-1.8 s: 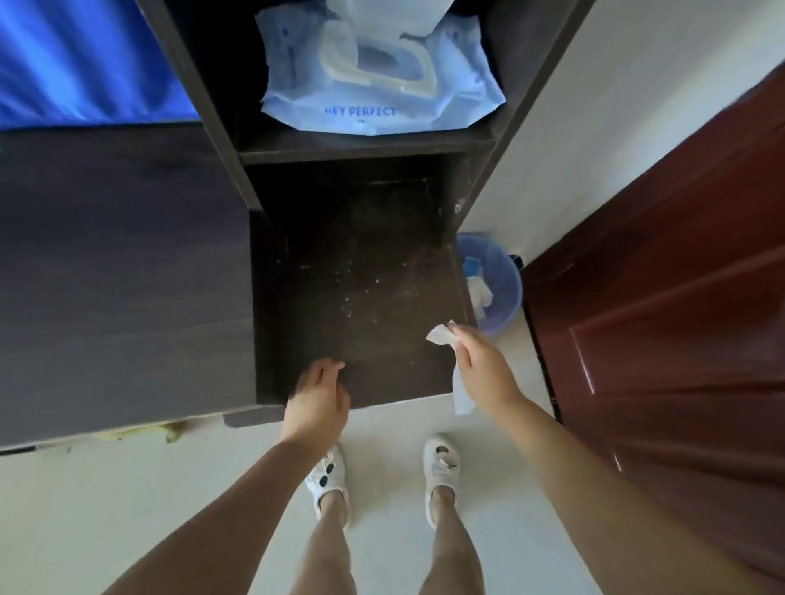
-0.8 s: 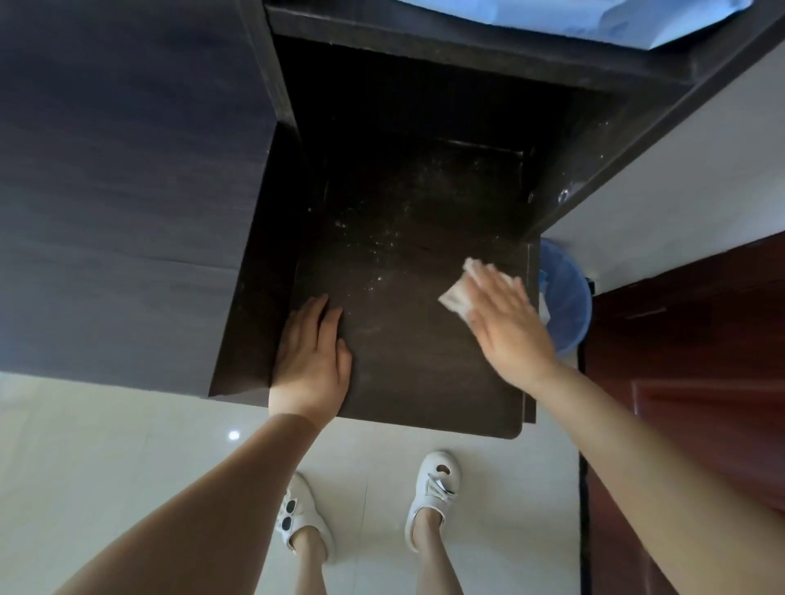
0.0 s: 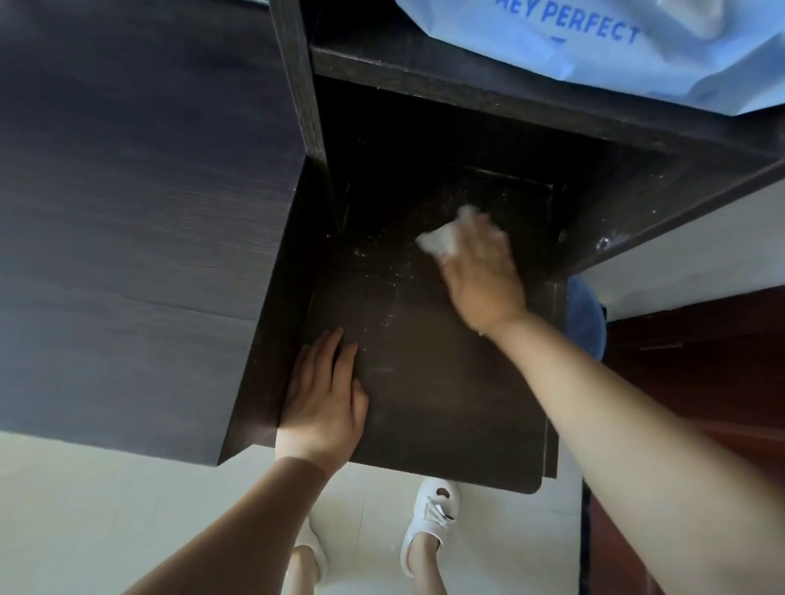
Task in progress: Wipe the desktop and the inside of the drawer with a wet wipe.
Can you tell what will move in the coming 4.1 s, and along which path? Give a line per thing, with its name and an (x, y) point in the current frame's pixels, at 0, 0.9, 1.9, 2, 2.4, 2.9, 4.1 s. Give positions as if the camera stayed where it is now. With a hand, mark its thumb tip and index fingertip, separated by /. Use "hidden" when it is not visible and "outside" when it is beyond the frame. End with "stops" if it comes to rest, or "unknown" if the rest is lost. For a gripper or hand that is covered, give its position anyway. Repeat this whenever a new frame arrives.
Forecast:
white wet wipe: (446, 238) (502, 195) (352, 280) (376, 212) (371, 309) (380, 246) (474, 219)
right hand: (446, 250)/(463, 210) (456, 206)/(494, 183) (378, 303)/(350, 269) (389, 238)/(375, 211) (395, 344)/(362, 311) (395, 274)/(377, 241) (468, 243)/(472, 204)

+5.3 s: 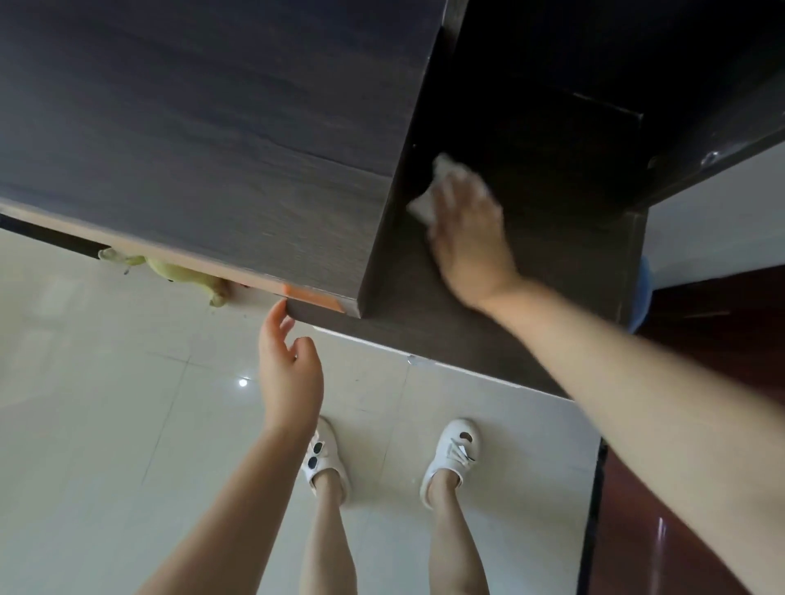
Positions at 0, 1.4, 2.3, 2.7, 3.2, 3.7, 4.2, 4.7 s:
white wet wipe: (442, 190) (568, 341) (619, 231) (576, 307) (435, 238) (464, 329) outside outside
left hand: (296, 343)/(284, 297) (403, 361)/(425, 346) (431, 286)/(419, 259) (433, 284)/(422, 259) (430, 284)/(415, 250) (437, 286)/(418, 262) (664, 296)/(664, 224) outside
right hand: (435, 230)/(443, 182) (546, 367)/(558, 334) (596, 263)/(614, 219) (570, 342)/(557, 297) (453, 270)/(424, 233) (484, 363)/(446, 328) outside outside

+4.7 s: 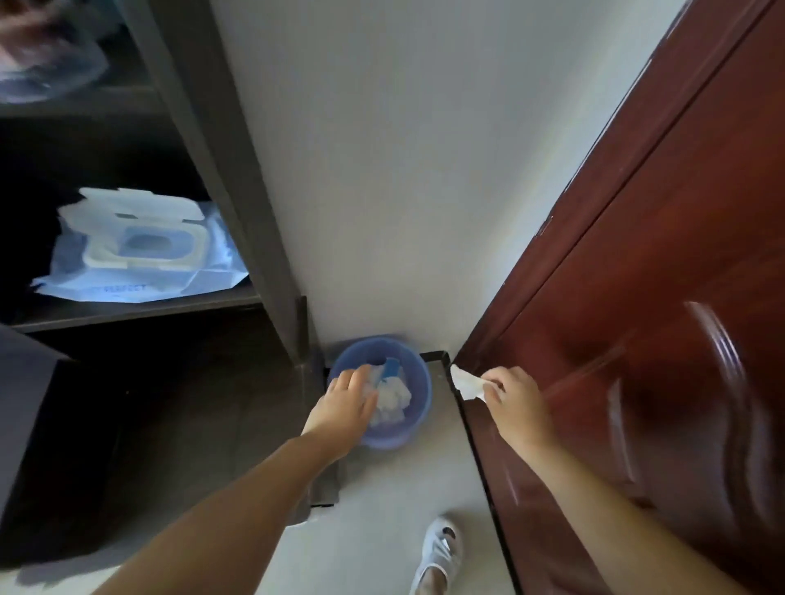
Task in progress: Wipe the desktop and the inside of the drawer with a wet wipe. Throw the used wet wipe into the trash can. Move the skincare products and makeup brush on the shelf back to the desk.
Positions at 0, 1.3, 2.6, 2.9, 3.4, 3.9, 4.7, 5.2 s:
white wet wipe: (467, 383) (387, 377) hidden hidden hidden hidden hidden hidden
jar with rose-gold lid: (47, 52) hidden (15, 18) (37, 32) outside outside (5, 339) (5, 339)
left hand: (374, 389)/(367, 363) (395, 422)/(384, 399) outside outside outside outside outside outside
right hand: (494, 389)/(484, 386) (413, 380)/(410, 362) outside outside outside outside outside outside

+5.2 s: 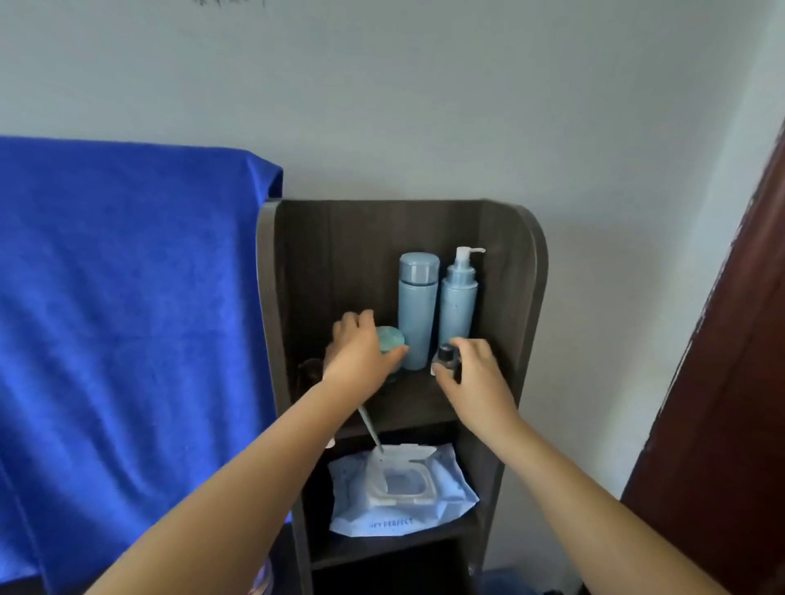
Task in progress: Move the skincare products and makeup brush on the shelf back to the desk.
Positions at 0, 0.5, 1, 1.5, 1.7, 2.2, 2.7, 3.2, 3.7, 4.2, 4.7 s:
teal cream jar: (389, 345) (389, 347) (144, 535) outside outside outside stops
small square bottle with black cap: (445, 361) (445, 358) (273, 556) outside stops
white-handled makeup brush: (321, 409) (321, 409) (321, 409) (321, 409) (321, 409) (321, 409) (306, 432) (286, 460) outside outside hidden
green-handled makeup brush: (367, 420) (367, 420) (367, 420) (367, 420) (367, 420) (367, 420) (354, 372) (384, 438) outside outside outside
left hand: (402, 343)/(370, 310) (411, 356)/(373, 319) (170, 562)/(171, 471) outside/(110, 592) outside/(113, 593) (288, 468)/(303, 453) (322, 394)/(324, 382) (290, 460)/(292, 466) outside outside (22, 527)/(4, 544)
right hand: (436, 364)/(447, 343) (436, 367)/(452, 357) outside/(271, 548) outside outside (328, 453)/(307, 459) (357, 376)/(371, 378) (365, 411)/(364, 416) outside outside (44, 541)/(70, 525)

